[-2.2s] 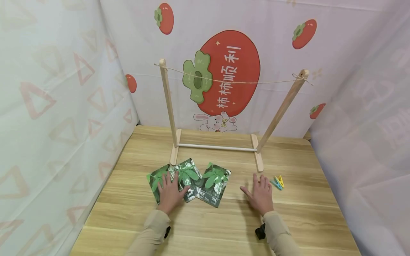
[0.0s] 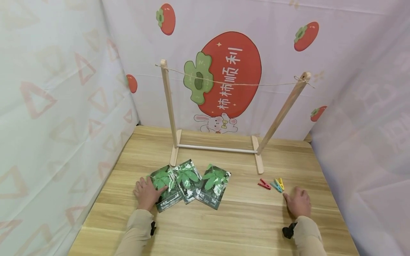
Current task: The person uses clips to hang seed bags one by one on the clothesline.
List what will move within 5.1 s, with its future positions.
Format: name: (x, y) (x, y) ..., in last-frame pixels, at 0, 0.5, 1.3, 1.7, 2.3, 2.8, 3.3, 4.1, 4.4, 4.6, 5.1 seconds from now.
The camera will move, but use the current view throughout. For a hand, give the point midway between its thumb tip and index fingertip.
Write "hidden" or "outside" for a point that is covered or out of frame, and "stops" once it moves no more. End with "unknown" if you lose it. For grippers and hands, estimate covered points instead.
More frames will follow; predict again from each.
green seed bag: (167, 188) (160, 189) (159, 187) (157, 187) (158, 188) (157, 188) (153, 184) (157, 173) (159, 168) (161, 164) (163, 158)
yellow clip: (280, 184) (280, 184) (282, 183) (281, 182) (282, 179) (283, 179) (284, 177) (282, 167) (281, 161) (280, 157) (278, 149)
left hand: (156, 183) (154, 183) (152, 182) (147, 182) (146, 181) (144, 181) (140, 177) (143, 165) (144, 161) (146, 158) (147, 152)
right hand: (293, 193) (283, 186) (286, 186) (284, 184) (281, 181) (282, 180) (282, 177) (280, 167) (279, 160) (278, 157) (276, 149)

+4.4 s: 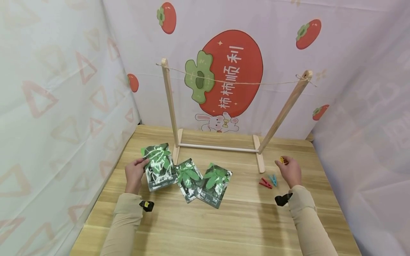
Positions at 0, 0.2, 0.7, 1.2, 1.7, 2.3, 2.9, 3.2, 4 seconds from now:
green seed bag: (160, 167) (161, 164) (163, 158) (164, 152) (167, 141) (171, 130) (175, 119) (179, 116) (188, 110)
yellow clip: (282, 160) (281, 156) (279, 148) (276, 141) (273, 132) (269, 121) (259, 101) (251, 90) (221, 71)
left hand: (146, 160) (147, 157) (149, 151) (149, 144) (153, 133) (156, 122) (161, 110) (165, 106) (174, 100)
right hand: (281, 159) (279, 156) (277, 149) (275, 140) (273, 131) (271, 117) (261, 97) (253, 85) (222, 66)

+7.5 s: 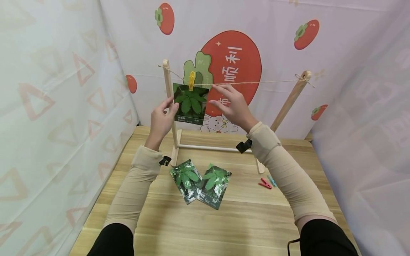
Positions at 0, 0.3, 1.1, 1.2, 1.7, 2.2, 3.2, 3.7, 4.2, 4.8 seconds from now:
left hand: (176, 99) (175, 106) (175, 123) (175, 125) (175, 135) (176, 146) (174, 156) (174, 160) (174, 163) unknown
right hand: (211, 94) (217, 101) (237, 121) (239, 122) (245, 133) (251, 142) (256, 154) (262, 160) (271, 165) (278, 173)

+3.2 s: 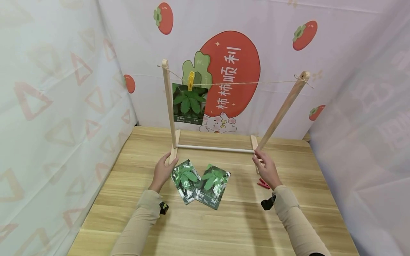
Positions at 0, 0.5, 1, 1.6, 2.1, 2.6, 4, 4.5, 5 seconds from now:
right hand: (255, 154) (261, 160) (269, 165) (277, 173) (278, 179) (277, 180) (271, 178) stops

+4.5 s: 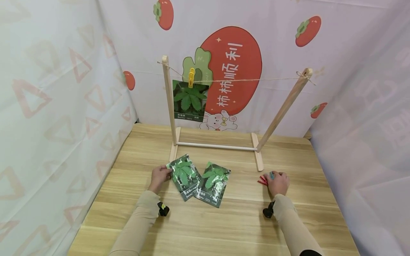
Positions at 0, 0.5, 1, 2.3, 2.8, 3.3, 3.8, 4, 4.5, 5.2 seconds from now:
green seed bag: (185, 177) (181, 175) (180, 175) (176, 169) (174, 166) (173, 163) (175, 160) (175, 158) (171, 152) (170, 144)
light blue clip: (272, 176) (274, 175) (276, 175) (271, 169) (270, 165) (271, 161) (274, 155) (277, 153) (278, 147) (278, 136)
left hand: (169, 170) (166, 166) (166, 164) (158, 158) (157, 155) (156, 152) (158, 148) (158, 147) (154, 141) (152, 132)
right hand: (271, 174) (272, 174) (274, 174) (270, 166) (270, 162) (272, 157) (276, 151) (278, 149) (280, 143) (280, 132)

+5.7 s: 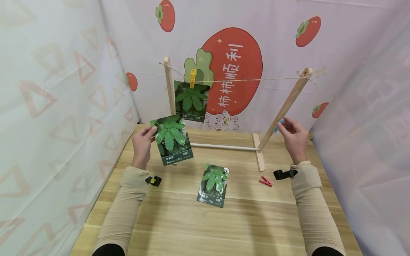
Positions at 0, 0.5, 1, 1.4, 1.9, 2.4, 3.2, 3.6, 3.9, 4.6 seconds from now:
green seed bag: (173, 139) (178, 133) (186, 127) (192, 125) (201, 121) (209, 120) (220, 118) (223, 114) (224, 112) (228, 109)
light blue clip: (279, 125) (278, 116) (278, 106) (272, 98) (263, 83) (251, 78) (233, 75) (230, 78) (229, 79) (229, 81)
left hand: (155, 126) (161, 119) (168, 113) (176, 109) (186, 104) (194, 103) (207, 101) (210, 97) (212, 95) (213, 92)
right hand: (282, 120) (281, 112) (281, 102) (275, 95) (265, 79) (252, 73) (235, 67) (232, 70) (231, 72) (230, 74)

